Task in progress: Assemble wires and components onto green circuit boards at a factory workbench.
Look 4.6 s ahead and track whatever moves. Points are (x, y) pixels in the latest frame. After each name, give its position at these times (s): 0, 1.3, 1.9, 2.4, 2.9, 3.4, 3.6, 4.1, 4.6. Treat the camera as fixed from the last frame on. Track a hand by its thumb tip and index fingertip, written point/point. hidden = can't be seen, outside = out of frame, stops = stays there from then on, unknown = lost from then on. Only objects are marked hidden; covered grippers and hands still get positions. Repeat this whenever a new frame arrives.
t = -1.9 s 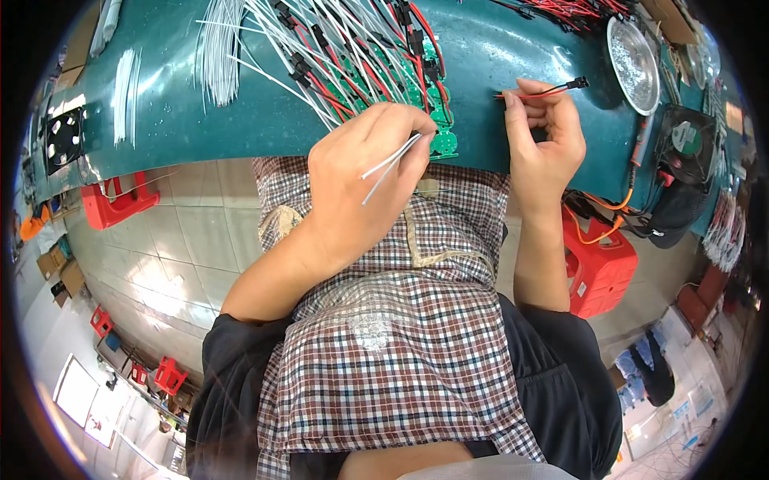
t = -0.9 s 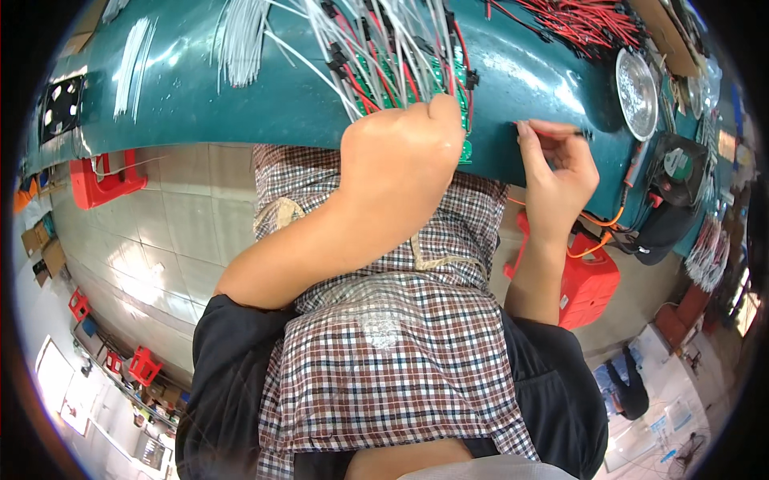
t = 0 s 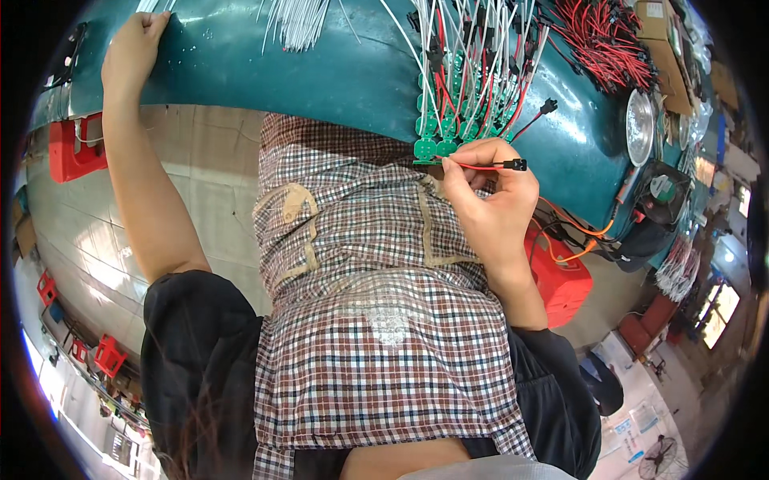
red and black connector cable: (483, 166) (462, 149) (444, 119) (434, 115) stops
red and black connector cable: hidden hidden hidden hidden (588, 83) (590, 120) (597, 100) (581, 106) (590, 108)
pair of white wires: hidden hidden (263, 12) (292, 108) (346, 184) (339, 176) (336, 194) (334, 173) (346, 191)
left hand: (170, 12)/(151, 27) outside/(258, 6) outside (339, 89)/(342, 76) (399, 163)/(399, 155) (394, 159)/(394, 150) (396, 159)/(396, 150) (393, 156)/(393, 148) (387, 161)/(391, 155)
right hand: (448, 162)/(458, 164) (439, 158)/(452, 153) (434, 158)/(446, 159) (605, 85)/(610, 69) (598, 89)/(600, 85) (593, 119)/(601, 117) (595, 118)/(609, 111) (587, 122)/(591, 119) (591, 125)/(596, 125)

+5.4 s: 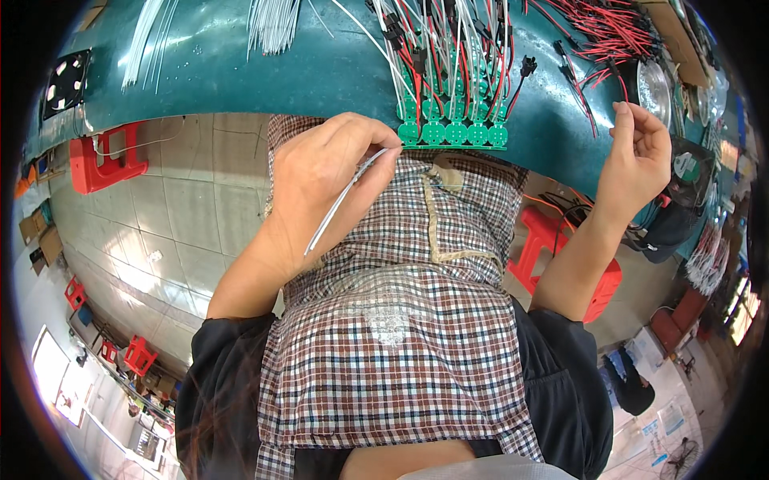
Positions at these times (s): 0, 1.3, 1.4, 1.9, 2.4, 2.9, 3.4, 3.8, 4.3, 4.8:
red and black connector cable: (622, 86) (570, 110) (570, 110) (457, 191) (455, 190) (499, 168) (477, 182) (479, 177) (470, 177) (478, 123)
pair of white wires: (342, 196) (394, 77) (392, 77) (384, 66) hidden hidden hidden hidden hidden hidden
pair of white wires: hidden hidden hidden hidden hidden (170, 28) (190, 28) (211, 29) (249, 34) (299, 55)
left hand: (388, 152)/(386, 144) (405, 145)/(381, 137) (405, 145)/(379, 138) (439, 215)/(458, 178) (364, 133)/(355, 111) (171, 47)/(162, 56) (246, 8)/(233, 21) (258, 5)/(245, 23) (249, 4)/(239, 18) (321, 61)/(316, 52)
right hand: (622, 103)/(626, 107) (557, 122)/(559, 118) (557, 123)/(558, 119) (461, 204)/(465, 198) (448, 187)/(448, 177) (479, 151)/(482, 141) (461, 164)/(464, 154) (460, 162)/(462, 151) (460, 163)/(462, 153) (453, 147)/(460, 138)

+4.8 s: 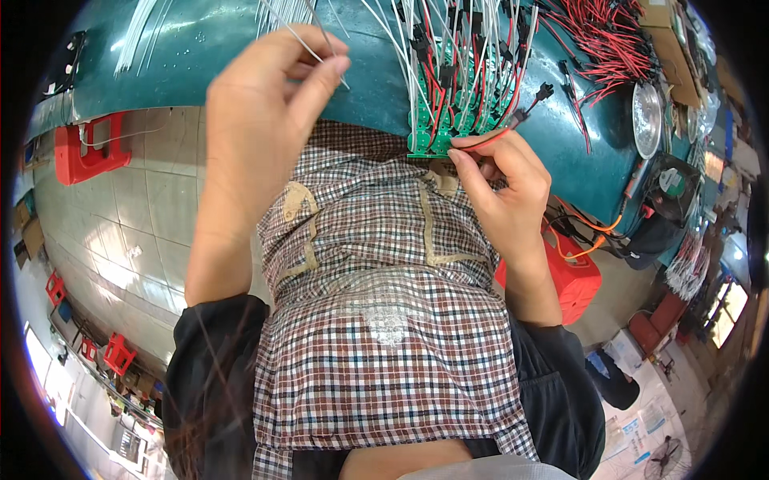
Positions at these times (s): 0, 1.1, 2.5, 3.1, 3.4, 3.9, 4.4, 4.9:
red and black connector cable: (490, 137) (447, 116) (456, 112) stops
red and black connector cable: (571, 84) (571, 84) (578, 113) (591, 130) (580, 160) (518, 161) (519, 160) (523, 143)
pair of white wires: (317, 50) (369, 192) (414, 89) hidden hidden hidden hidden hidden
pair of white wires: hidden hidden hidden hidden (166, 19) (170, 19) outside hidden
left hand: (340, 60)/(335, 49) (410, 159)/(415, 150) (431, 152)/(416, 148) (213, 8)/(192, 17) (164, 14)/(153, 23) (168, 7)/(152, 15) outside/(160, 7) outside
right hand: (457, 156)/(465, 147) (451, 151)/(456, 140) (586, 112)/(587, 115) (567, 134)/(570, 130) (544, 152)/(551, 148) (478, 158)/(490, 157) (479, 157)/(490, 156) (478, 152)/(492, 153)

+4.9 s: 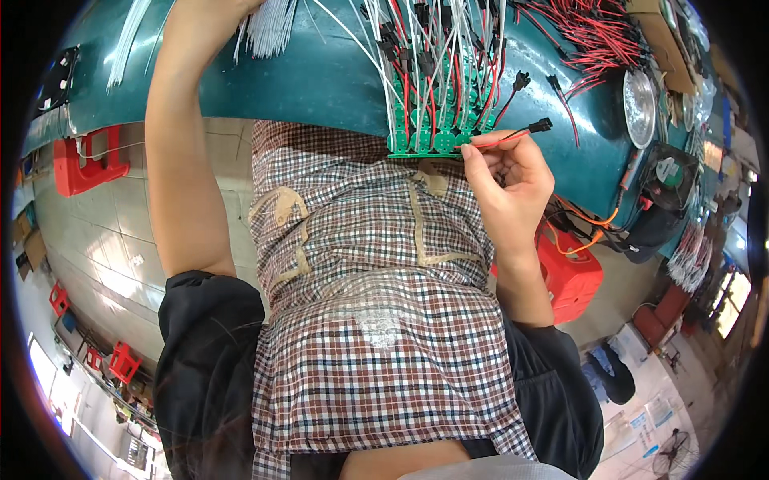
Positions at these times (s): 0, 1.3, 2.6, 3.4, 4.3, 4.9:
red and black connector cable: (509, 137) (464, 114) (452, 108) stops
red and black connector cable: (568, 110) (568, 110) (566, 97) (572, 97) (593, 119) (565, 127)
pair of white wires: hidden (255, 107) (375, 179) (391, 176) (398, 148) (431, 98)
left hand: outside/(240, 6) (339, 104)/(330, 96) (418, 151)/(422, 145) (420, 152)/(426, 145) (428, 152)/(424, 141) (422, 146)/(423, 125)
right hand: (464, 149)/(479, 150) (460, 154)/(471, 151) (571, 118)/(574, 123) (574, 119)/(578, 127) (582, 128)/(586, 116) (546, 136)/(549, 128)

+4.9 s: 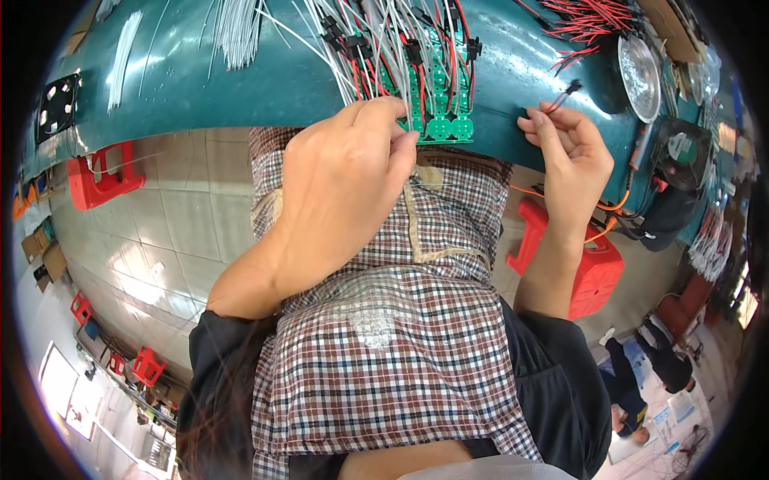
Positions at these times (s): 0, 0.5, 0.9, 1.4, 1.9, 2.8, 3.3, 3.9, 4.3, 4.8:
red and black connector cable: (556, 102) (515, 133) (511, 134) (509, 133) (502, 132) (437, 97) stops
red and black connector cable: hidden hidden hidden hidden hidden hidden hidden hidden (564, 58) (567, 100)
pair of white wires: hidden hidden hidden (162, 46) (210, 26) (201, 9) (228, 58) (366, 185) (387, 179) (390, 181)
left hand: (400, 136)/(398, 114) (409, 134)/(393, 130) (180, 36)/(174, 41) (156, 57)/(148, 68) (208, 23)/(203, 29) (210, 21)/(205, 30) (269, 75)/(269, 73) (408, 156)/(413, 145) (415, 148)/(421, 141) (419, 147)/(423, 140)
right hand: (539, 116)/(543, 106) (473, 137)/(482, 133) (473, 134)/(482, 135) (476, 137)/(487, 135) (471, 136)/(482, 129) (453, 140)/(464, 137) (546, 25)/(551, 21) (532, 23)/(543, 23) (569, 50)/(556, 36) (581, 84)/(584, 76)

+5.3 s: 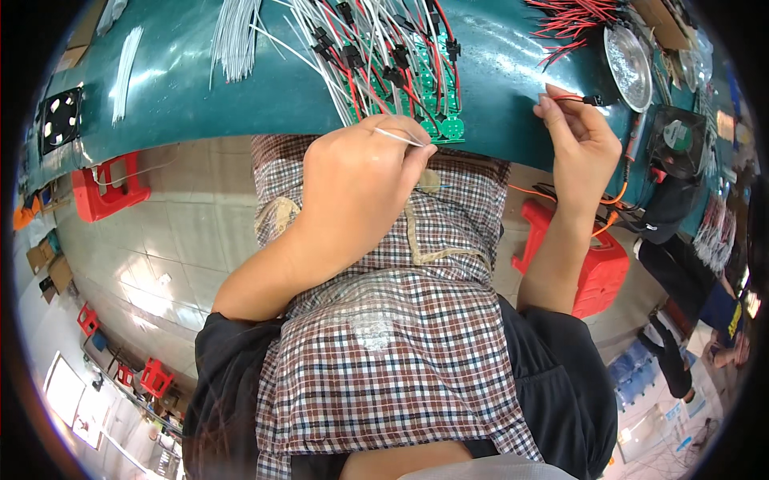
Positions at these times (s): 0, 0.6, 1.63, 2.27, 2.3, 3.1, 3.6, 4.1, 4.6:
red and black connector cable: (570, 98) (518, 143) (520, 143) (490, 145) (487, 140) (472, 98) stops
pair of white wires: (400, 137) (405, 81) hidden hidden hidden hidden hidden hidden hidden
thin white wire: hidden hidden hidden hidden hidden hidden (200, 43) (223, 37) (176, 68)
left hand: (425, 148)/(416, 141) (428, 139)/(407, 137) (144, 76)/(135, 86) (138, 78)/(130, 87) (137, 80)/(130, 89) (144, 71)/(134, 83) (201, 40)/(194, 47) (228, 35)/(219, 47) (171, 62)/(174, 57)
right hand: (547, 101)/(549, 90) (481, 138)/(489, 135) (484, 137)/(494, 138) (479, 139)/(486, 134) (477, 139)/(484, 133) (475, 140)/(494, 132) (537, 105)/(553, 101) outside outside

